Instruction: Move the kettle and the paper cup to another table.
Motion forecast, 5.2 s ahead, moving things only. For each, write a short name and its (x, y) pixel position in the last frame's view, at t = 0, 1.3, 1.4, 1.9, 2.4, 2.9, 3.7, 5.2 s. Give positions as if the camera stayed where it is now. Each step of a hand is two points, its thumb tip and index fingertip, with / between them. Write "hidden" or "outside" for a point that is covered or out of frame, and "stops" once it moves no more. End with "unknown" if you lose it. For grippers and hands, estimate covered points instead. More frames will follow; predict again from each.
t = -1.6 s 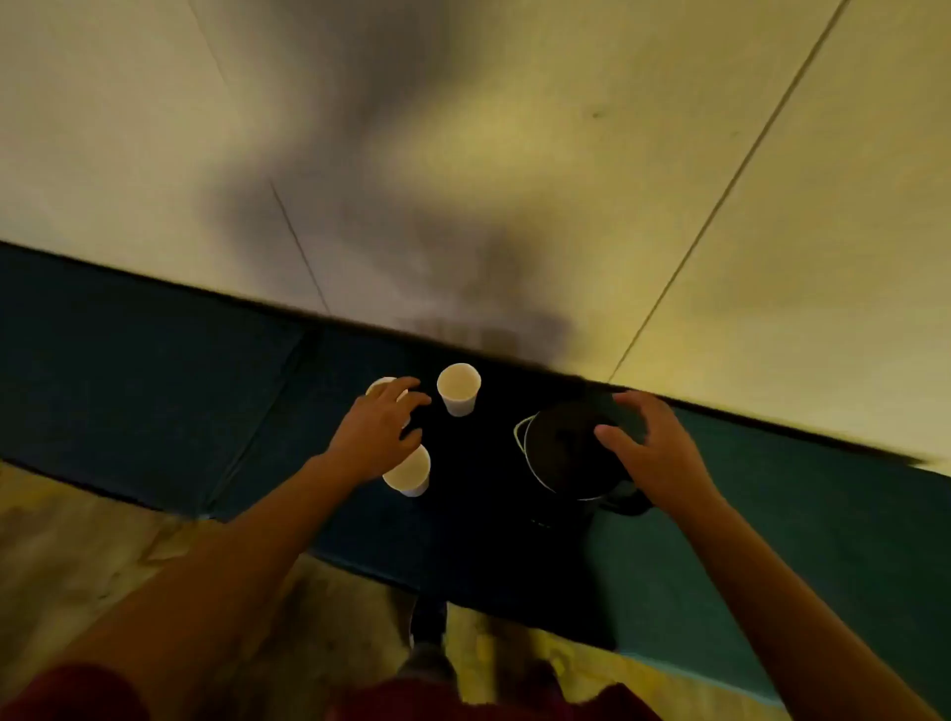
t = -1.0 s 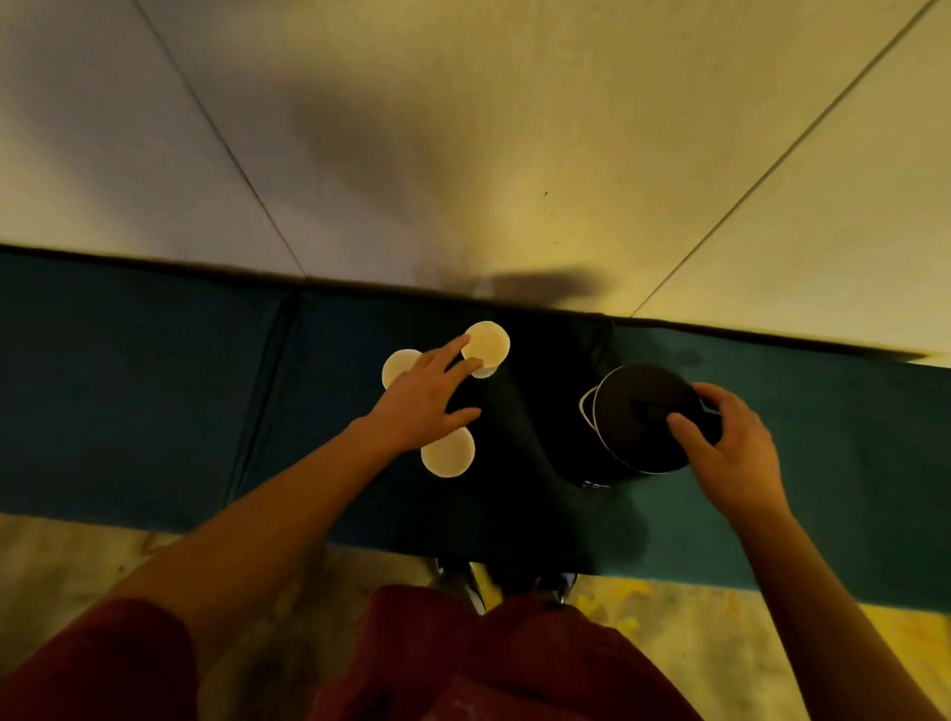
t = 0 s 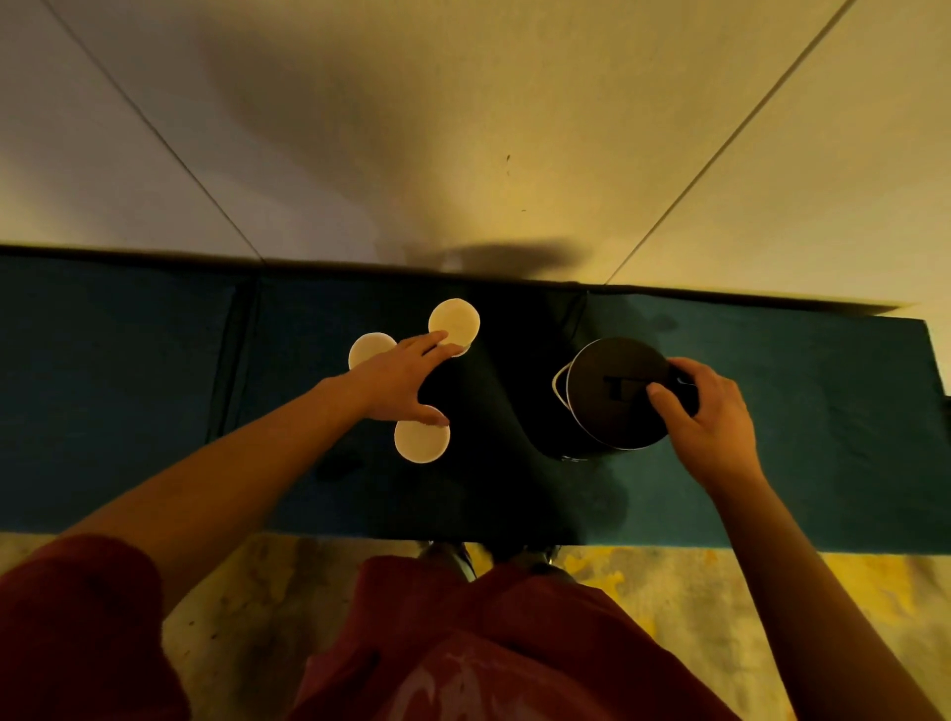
black electric kettle: (614, 398) (614, 398) (614, 398) (614, 398) (613, 400) (613, 399) (627, 387) outside
white paper cup: (453, 324) (443, 346) (443, 347) (443, 346) (435, 358) (432, 361) (414, 441) outside
white paper cup: (371, 354) (374, 363) (375, 369) (372, 379) (369, 389) (368, 391) (372, 515) outside
white paper cup: (422, 437) (429, 417) (429, 418) (440, 414) (440, 412) (440, 412) (457, 477) outside
left hand: (442, 422)/(459, 343) (436, 394)/(432, 388) (435, 394)/(436, 387) (437, 400)/(448, 369) (439, 389)/(434, 380) (437, 388)/(429, 387) (444, 461)/(422, 456) outside
right hand: (652, 386)/(664, 368) (658, 379)/(667, 369) (657, 380)/(666, 371) (659, 380)/(666, 371) (655, 376)/(666, 374) (648, 385)/(667, 398) (655, 374)/(714, 370) outside

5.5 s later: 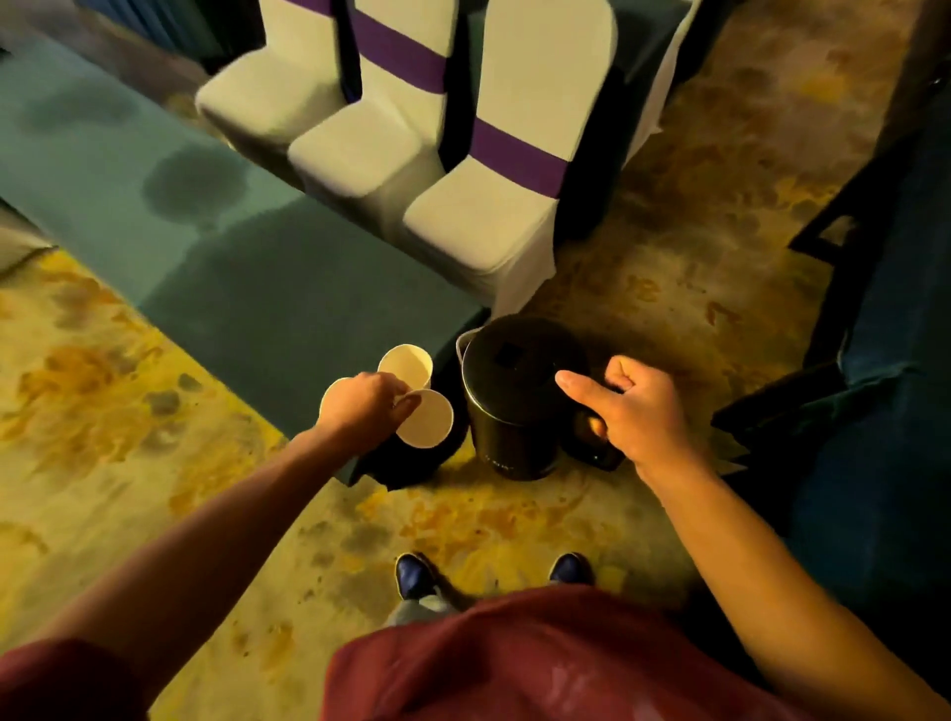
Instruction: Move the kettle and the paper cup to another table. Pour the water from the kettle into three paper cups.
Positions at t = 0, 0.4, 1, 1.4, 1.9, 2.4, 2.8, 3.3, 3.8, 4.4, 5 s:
black electric kettle: (525, 392) (407, 345) (360, 278) (332, 281) (319, 296) stops
white paper cup: (406, 369) (324, 331) (305, 270) (297, 266) (289, 277) (294, 281) (264, 271) stops
white paper cup: (339, 398) (261, 356) (251, 286) (248, 264) (244, 268) (249, 274) (252, 282) (256, 291) (239, 303) (229, 299) (229, 298)
white paper cup: (425, 419) (342, 378) (312, 314) (288, 306) (274, 316) (277, 320) (262, 308) (277, 318) (282, 346) (292, 358) (296, 362)
left hand: (416, 394)/(407, 398) (334, 355)/(333, 357) (308, 298)/(311, 299) (293, 289)/(299, 289) (281, 297)/(293, 297) (278, 311)/(302, 299) (263, 288)/(293, 270) (244, 279)/(253, 278) (223, 291)/(237, 296) (224, 281)/(233, 285) (230, 298)/(222, 307)
right hand: (560, 374)/(626, 397) (437, 324)/(479, 354) (386, 269)/(406, 298) (358, 285)/(361, 318) (336, 324)/(334, 352) (349, 329)/(347, 347) (280, 257)/(273, 256) (240, 338)/(281, 322) (240, 351)/(272, 346) (243, 356)/(282, 342) (293, 285)/(324, 270)

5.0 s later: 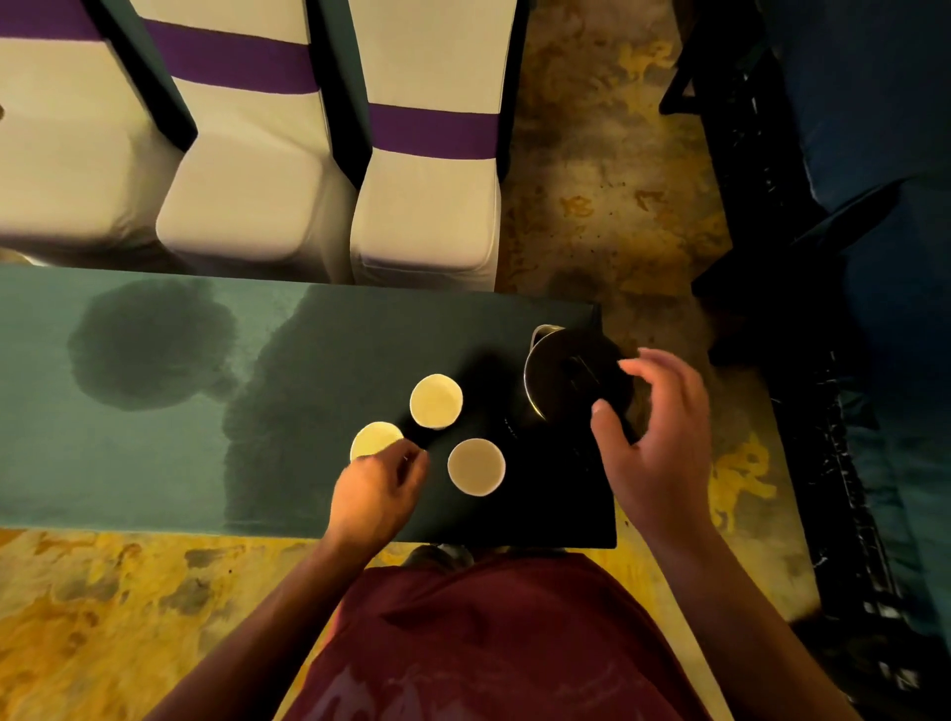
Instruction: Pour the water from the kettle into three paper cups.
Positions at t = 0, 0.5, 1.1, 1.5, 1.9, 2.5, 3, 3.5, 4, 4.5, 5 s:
black electric kettle: (572, 388) (573, 391) (578, 392) (580, 474) (566, 487) (546, 488) (542, 486) (540, 487) (538, 489) (537, 485) (552, 483)
left hand: (422, 453)/(416, 468) (455, 471)/(454, 502) (452, 468)/(452, 501) (451, 469)/(448, 502) (449, 469)/(444, 495) (442, 466)/(438, 492) (442, 466)/(438, 493) (441, 469)/(436, 496) (441, 469)/(438, 496) stops
right hand: (604, 403)/(623, 367) (612, 421)/(597, 449) (627, 416)/(638, 455) (646, 483)/(675, 520) (624, 499)/(658, 529) (580, 492)/(624, 516) (566, 487)/(614, 511) (561, 486)/(605, 512) (556, 489)/(603, 514) (555, 485)/(595, 509) (596, 484)/(618, 515)

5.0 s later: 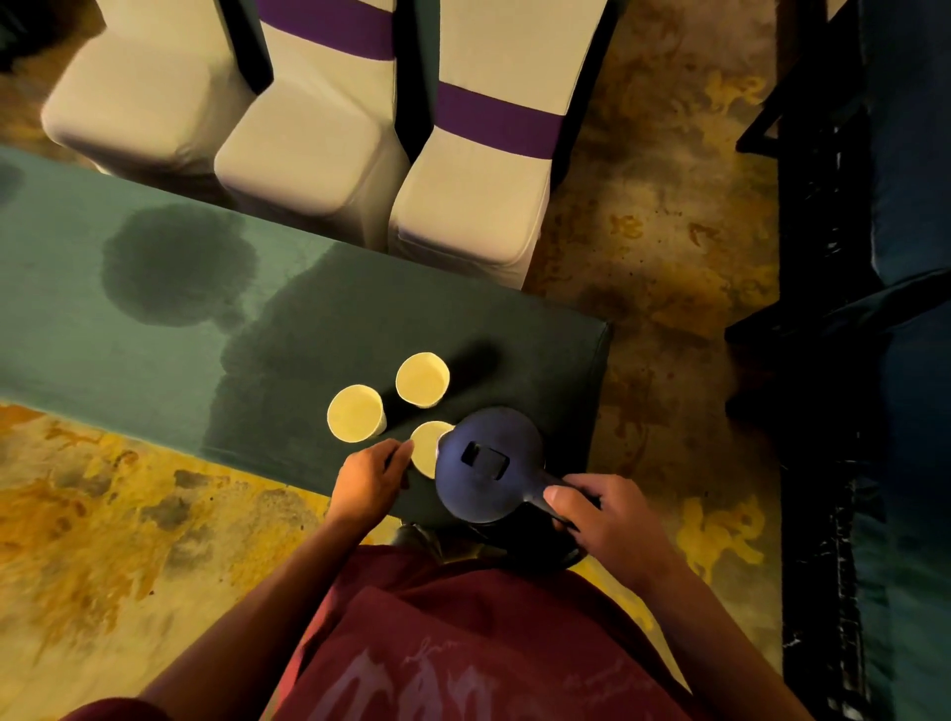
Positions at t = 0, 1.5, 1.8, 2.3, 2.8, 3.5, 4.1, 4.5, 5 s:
black electric kettle: (505, 480) (498, 374) (487, 366) (470, 363) (452, 355) (450, 352) (451, 352) (453, 355) (463, 354)
left hand: (409, 442)/(406, 475) (396, 348)/(405, 347) (398, 338)/(400, 342) (389, 337)/(393, 344) (384, 332)/(388, 333) (386, 335)/(388, 337) (385, 336)/(387, 340) (385, 336)/(387, 340) (358, 325)/(369, 344)
right hand: (546, 491)/(561, 527) (545, 380)/(551, 416) (527, 364)/(536, 402) (492, 351)/(508, 388) (470, 334)/(483, 373) (463, 328)/(478, 367) (465, 329)/(480, 369) (469, 335)/(491, 375) (495, 348)/(522, 383)

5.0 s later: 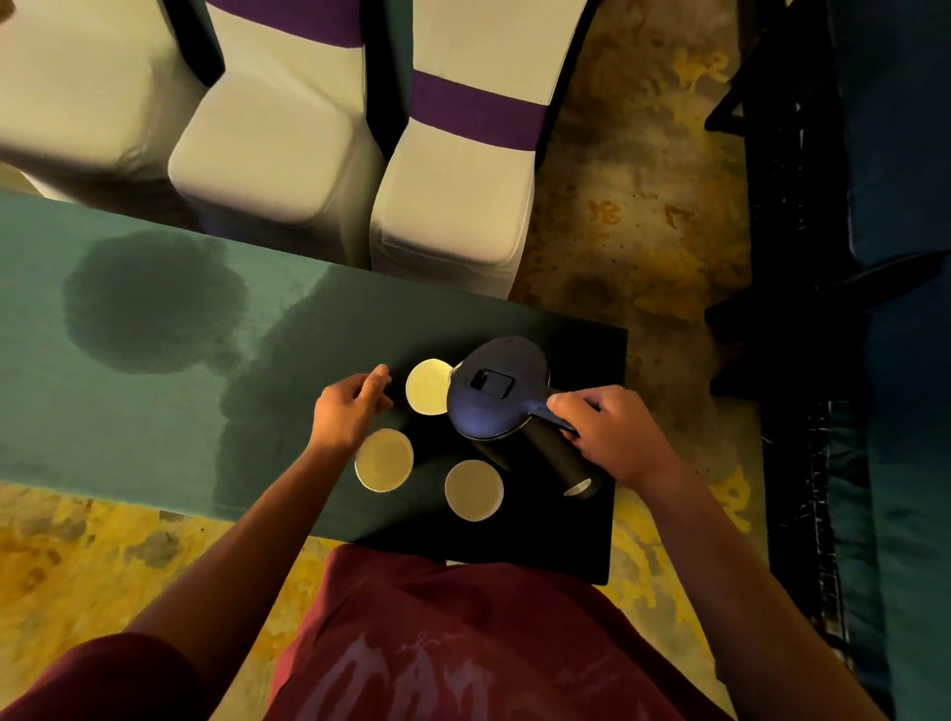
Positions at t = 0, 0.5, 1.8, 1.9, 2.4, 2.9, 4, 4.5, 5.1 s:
black electric kettle: (517, 407) (554, 456) (372, 584) (372, 587) (367, 587) (361, 596) (366, 589) (381, 578) (581, 557)
left hand: (380, 367)/(390, 383) (375, 417)/(371, 427) (344, 458)/(358, 442) (341, 457)/(357, 441) (341, 460)/(358, 442) (338, 462)/(357, 445) (337, 462)/(357, 446) (342, 459)/(358, 446) (343, 449)/(351, 468)
right hand: (552, 400)/(584, 437) (612, 481)/(614, 534) (384, 604)/(392, 666) (383, 595)/(383, 665) (373, 579)/(361, 647) (358, 583)/(355, 647) (367, 581)/(355, 642) (397, 643)/(399, 684) (667, 619)/(650, 676)

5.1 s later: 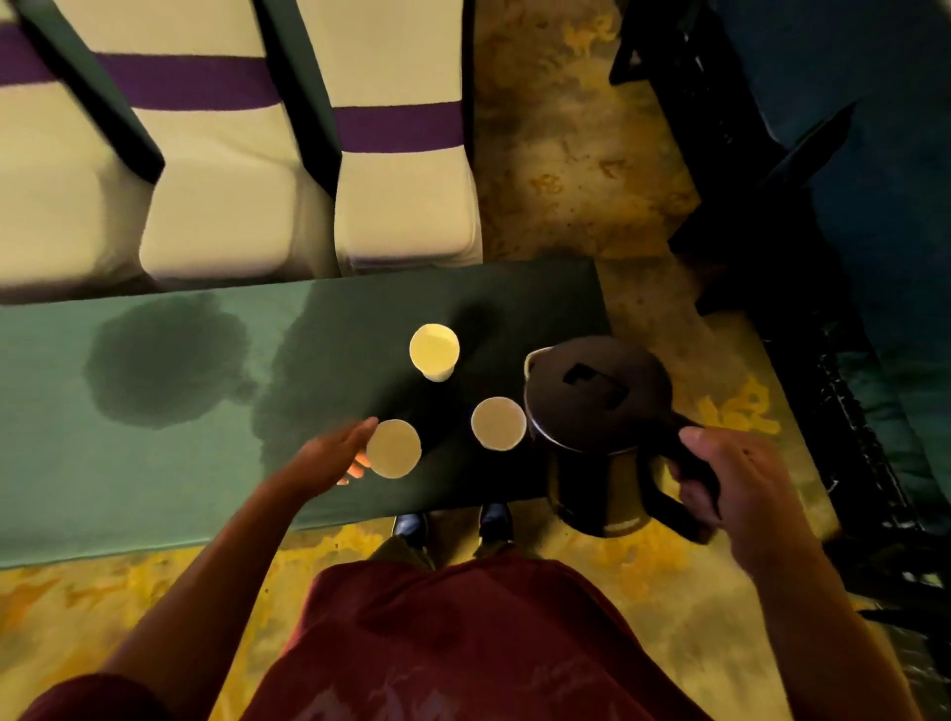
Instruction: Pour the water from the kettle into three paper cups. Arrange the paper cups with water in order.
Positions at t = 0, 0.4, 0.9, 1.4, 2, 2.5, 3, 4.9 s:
black electric kettle: (600, 424) (617, 312) (581, 288) (582, 308) stops
white paper cup: (394, 447) (394, 447) (394, 447) (394, 447) (394, 447) (394, 447) (393, 446) (194, 462)
left hand: (370, 420)/(382, 438) (364, 434)/(378, 450) (368, 434)/(382, 454) (357, 433)/(379, 450) (339, 479)/(353, 472) (332, 470)/(350, 462) (349, 456)/(368, 447) unknown
right hand: (680, 426)/(682, 481) (668, 319)/(659, 350) (616, 313)/(598, 330) (662, 317)/(660, 310) (427, 400)/(422, 374) (407, 423)/(412, 404) (405, 424)/(391, 419) (227, 417)/(202, 411)

